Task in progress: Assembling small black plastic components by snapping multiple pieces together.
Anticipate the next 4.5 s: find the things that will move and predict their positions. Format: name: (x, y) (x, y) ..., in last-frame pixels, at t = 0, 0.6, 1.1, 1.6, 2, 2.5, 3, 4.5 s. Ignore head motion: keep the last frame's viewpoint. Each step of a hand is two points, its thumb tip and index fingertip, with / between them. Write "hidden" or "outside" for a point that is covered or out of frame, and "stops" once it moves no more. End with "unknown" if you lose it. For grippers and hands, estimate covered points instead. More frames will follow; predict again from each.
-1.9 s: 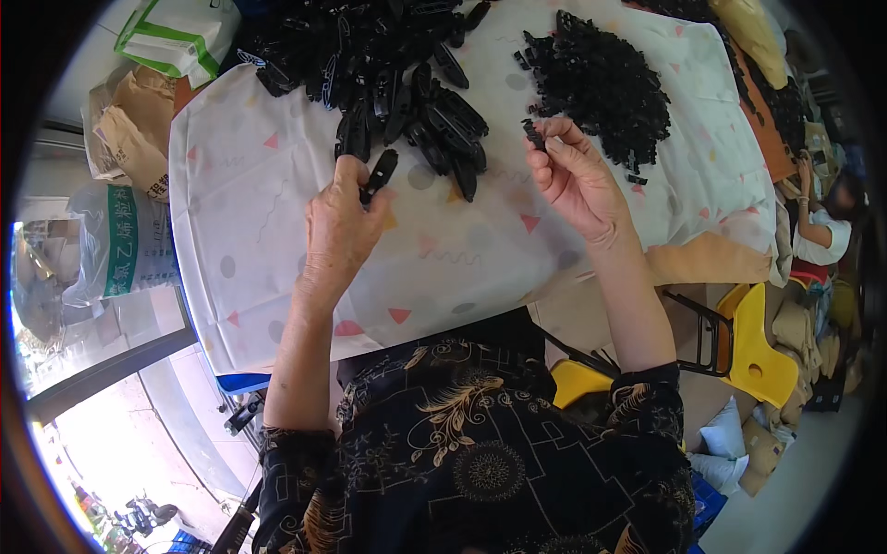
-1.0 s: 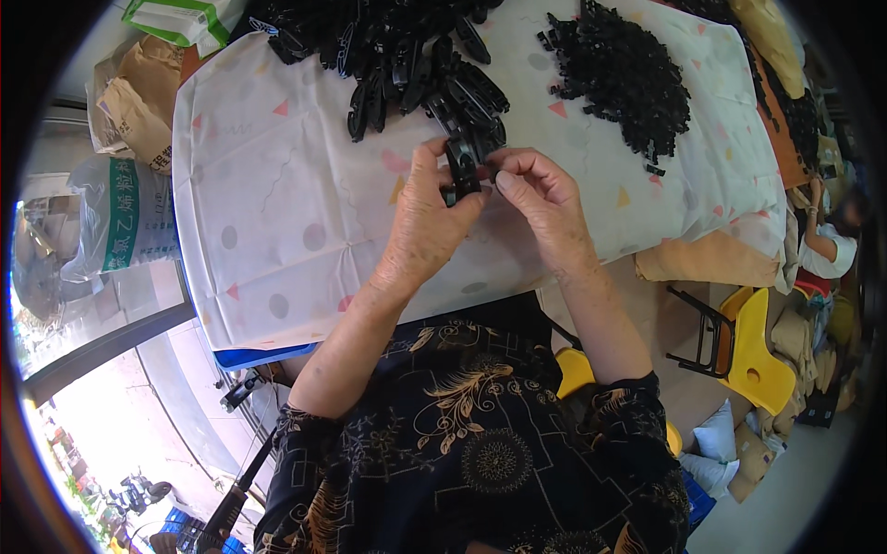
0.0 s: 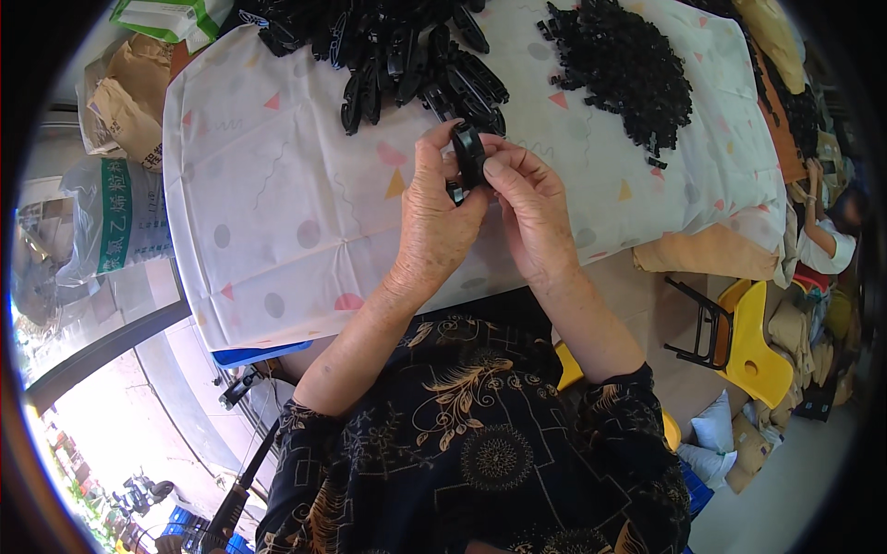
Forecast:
black oval plastic shell: (455, 191) (462, 216) (432, 237) (202, 221) stops
black oval plastic shell: (468, 155) (480, 171) (453, 201) (340, 202) (253, 208) stops
black oval plastic shell: hidden hidden hidden hidden hidden (498, 172) (485, 190) (528, 202)
small black plastic clip: hidden hidden hidden (587, 99) (588, 106) (545, 164) (511, 174) hidden
left hand: (487, 184)/(456, 125) (495, 209)/(478, 142) (463, 233)/(468, 169) (314, 164)/(317, 138) (476, 153)/(472, 133) (478, 192)/(481, 160) (493, 217)/(491, 185) (526, 232)/(522, 167)
right hand: (492, 165)/(490, 164) (483, 195)/(476, 159) (465, 218)/(458, 197) (598, 109)/(596, 94) (589, 116)/(597, 110) (560, 174)/(563, 174) (524, 194)/(527, 193) (522, 215)/(516, 185)

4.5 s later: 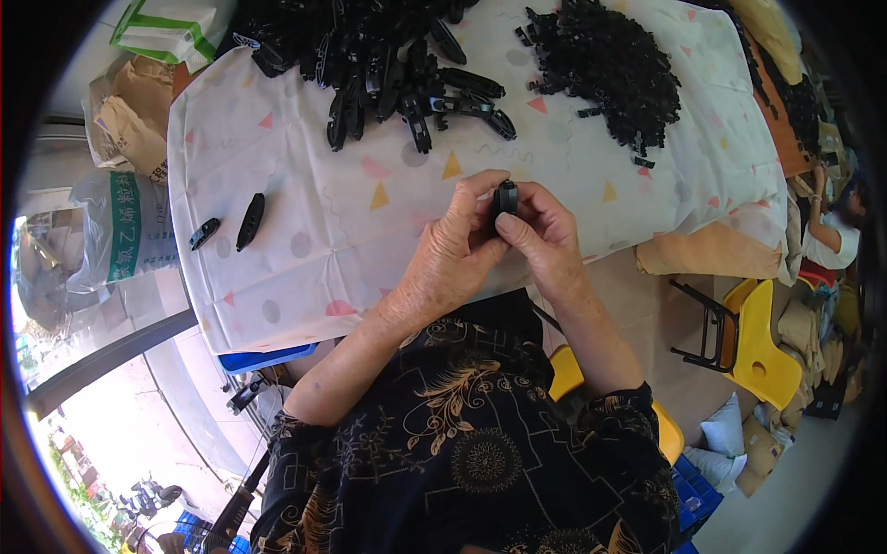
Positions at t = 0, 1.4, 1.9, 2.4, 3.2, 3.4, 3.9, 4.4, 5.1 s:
black oval plastic shell: (504, 208) (371, 203) (400, 221) (403, 199) (400, 210) (376, 227) (291, 220) stops
black oval plastic shell: hidden (400, 148) (403, 166) (410, 164) (430, 174) (407, 202) hidden hidden (251, 229)
black oval plastic shell: (495, 120) (495, 120) (495, 120) (495, 120) (495, 120) (495, 120) (495, 120) (495, 120) (417, 134)
small black plastic clip: hidden (462, 133) (427, 173) hidden hidden hidden hidden hidden hidden
small black plastic clip: hidden hidden (417, 117) (417, 117) (417, 117) (417, 117) hidden hidden (473, 151)
left hand: (506, 238)/(498, 174) (411, 167)/(398, 160) (445, 195)/(420, 172) (443, 196)/(410, 152) (438, 211)/(423, 150) (403, 231)/(399, 173) (288, 193)/(291, 174) (478, 106)/(496, 102) (410, 123)/(426, 102)
right hand: (499, 221)/(493, 191) (466, 142)/(467, 139) (435, 180)/(437, 175) (437, 174)/(436, 174) (425, 193)/(422, 178) (417, 198)/(413, 185) (422, 123)/(425, 119) (409, 132)/(402, 105) (483, 157)/(482, 153)

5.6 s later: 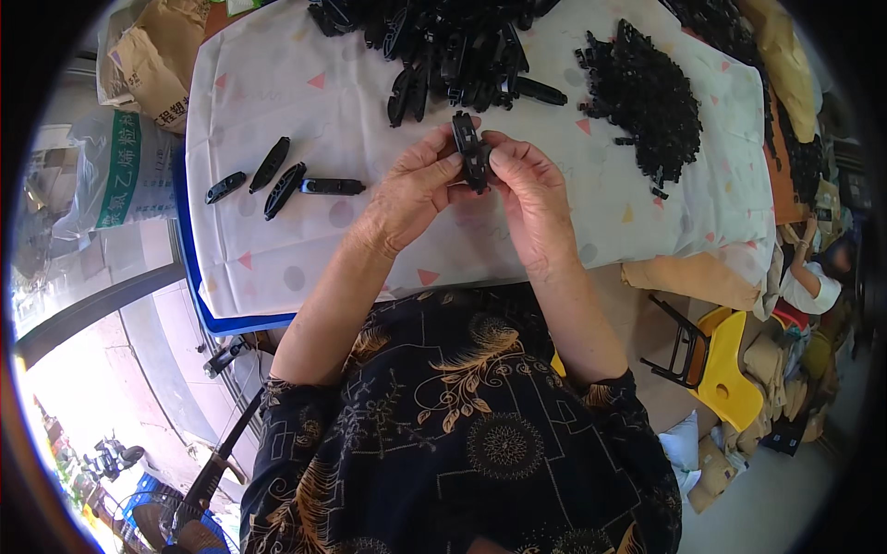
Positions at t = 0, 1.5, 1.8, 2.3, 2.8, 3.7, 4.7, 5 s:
black oval plastic shell: (470, 152) (503, 170) (515, 166) (540, 173) (514, 184) (462, 208) (484, 246) (486, 265)
black oval plastic shell: (538, 91) (538, 91) (538, 91) (538, 91) (529, 100) (499, 184) (521, 220) (532, 249)
small black plastic clip: (625, 141) (625, 141) (625, 141) (625, 141) (614, 140) (587, 161) (578, 199) (543, 276)
left hand: (460, 150)/(474, 120) (501, 198)/(506, 149) (516, 199)/(512, 135) (545, 185)/(557, 148) (506, 93)/(521, 86) (495, 180)/(499, 181) (510, 218)/(526, 207) (520, 245)/(535, 234)
right hand: (499, 155)/(496, 152) (509, 188)/(511, 143) (517, 175)/(507, 149) (569, 179)/(563, 161) (620, 150)/(620, 139) (603, 155)/(602, 150) (585, 198)/(588, 204) (558, 271)/(562, 270)

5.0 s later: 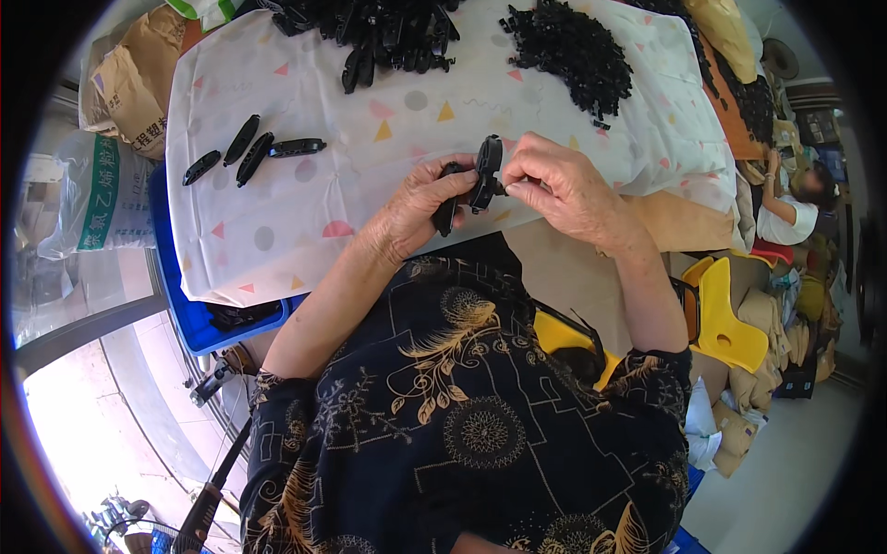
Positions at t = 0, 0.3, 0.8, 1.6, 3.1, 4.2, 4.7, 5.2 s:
black oval plastic shell: (446, 204) (447, 212) (446, 202) (426, 177) (192, 160) stops
black oval plastic shell: (486, 173) (484, 206) (469, 184) (439, 149) (207, 123) stops
black oval plastic shell: hidden hidden hidden hidden (347, 76) (411, 110) (427, 136) (431, 160)
small black plastic clip: hidden hidden hidden hidden (507, 71) (425, 111) hidden hidden
left hand: (474, 173)/(488, 167) (485, 195)/(490, 188) (476, 206)/(471, 172) (451, 184)/(438, 121) (344, 86)/(329, 74) (402, 115)/(416, 99) (422, 132)/(437, 126) (434, 147)/(445, 141)
right hand: (515, 185)/(519, 182) (506, 202)/(510, 194) (483, 186)/(484, 158) (438, 159)/(434, 148) (510, 81)/(514, 71) (434, 109)/(434, 111) (452, 144)/(452, 136) (449, 147)/(450, 136)

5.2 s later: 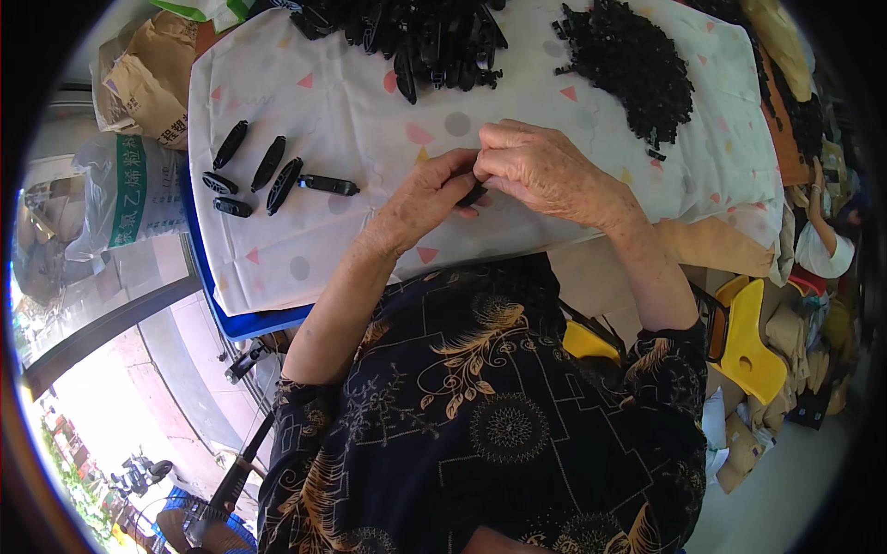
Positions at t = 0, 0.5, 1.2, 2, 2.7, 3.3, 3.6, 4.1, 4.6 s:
black oval plastic shell: (473, 191) (473, 141) (376, 112) (415, 161) (454, 214) (461, 222) (462, 226) (462, 225) (453, 183)
black oval plastic shell: hidden hidden hidden (412, 99) (494, 147) (504, 172) (508, 185) (513, 161) (479, 145)
small black plastic clip: hidden hidden hidden (523, 105) (533, 139) (519, 148) hidden hidden hidden
left hand: (476, 176)/(488, 165) (485, 174)/(469, 111) (405, 100)/(399, 96) (415, 119)/(398, 103) (495, 159)/(496, 153) (490, 164)/(513, 160) (497, 168)/(522, 172) (508, 171)/(513, 160) (474, 177)/(468, 130)
right hand: (493, 181)/(494, 170) (476, 154)/(464, 126) (498, 95)/(501, 82) (522, 112)/(528, 98) (545, 148)/(545, 142) (540, 154)/(534, 147) (539, 169)/(526, 164) (538, 158)/(532, 138) (479, 148)/(466, 138)

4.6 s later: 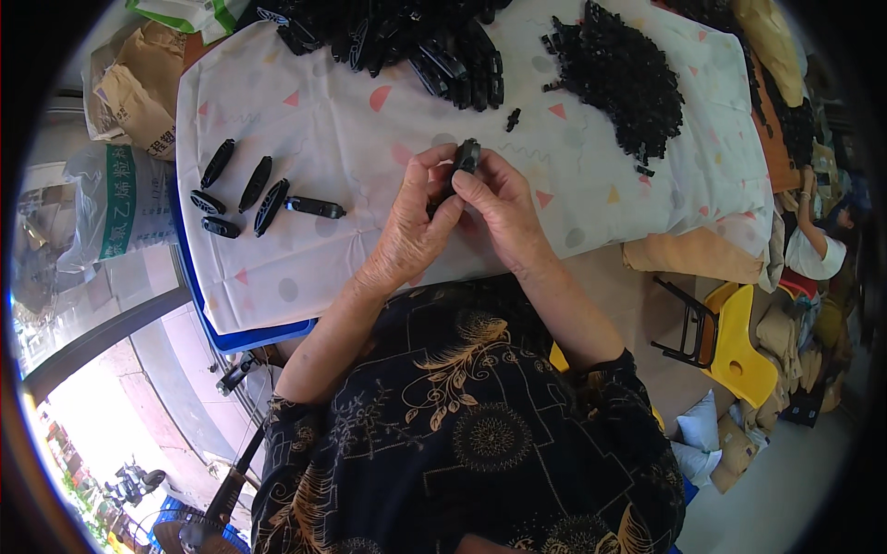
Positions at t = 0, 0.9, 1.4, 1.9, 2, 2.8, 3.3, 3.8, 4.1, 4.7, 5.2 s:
black oval plastic shell: (438, 204) (248, 138) stops
black oval plastic shell: (464, 166) (363, 160) (313, 160) stops
black oval plastic shell: hidden hidden (425, 78) (449, 163) (447, 161) (460, 185) (468, 159) (390, 120) (385, 132) (378, 155) (421, 186)
black oval plastic shell: hidden hidden hidden (428, 75) (428, 75) (428, 75) (428, 75) (428, 75) (422, 72) (404, 105) (439, 133)
small black plastic clip: (513, 119) (528, 125) (536, 129) (487, 155) (474, 163) hidden hidden hidden hidden hidden hidden
small black plastic clip: hidden hidden hidden (552, 87) (552, 87) (552, 87) (552, 87) (550, 88) (548, 88) (534, 121) (478, 141)
left hand: (459, 198)/(453, 150) (378, 104)/(400, 75) (430, 93)/(421, 76) (464, 180)/(458, 154) (463, 186)/(453, 152) (467, 206)/(461, 156) (473, 191)/(461, 127) (428, 120)/(410, 99) (437, 81)/(399, 52) (407, 116)/(401, 109) (465, 162)/(441, 131)
right hand: (464, 170)/(451, 159) (519, 124)/(524, 118) (540, 136)/(541, 133) (493, 163)/(495, 158) (486, 167)/(487, 163) (481, 190)/(475, 178) (467, 173)/(454, 151) (545, 116)/(546, 96) (559, 98)/(558, 88) (541, 126)/(540, 126) (486, 149)/(484, 144)

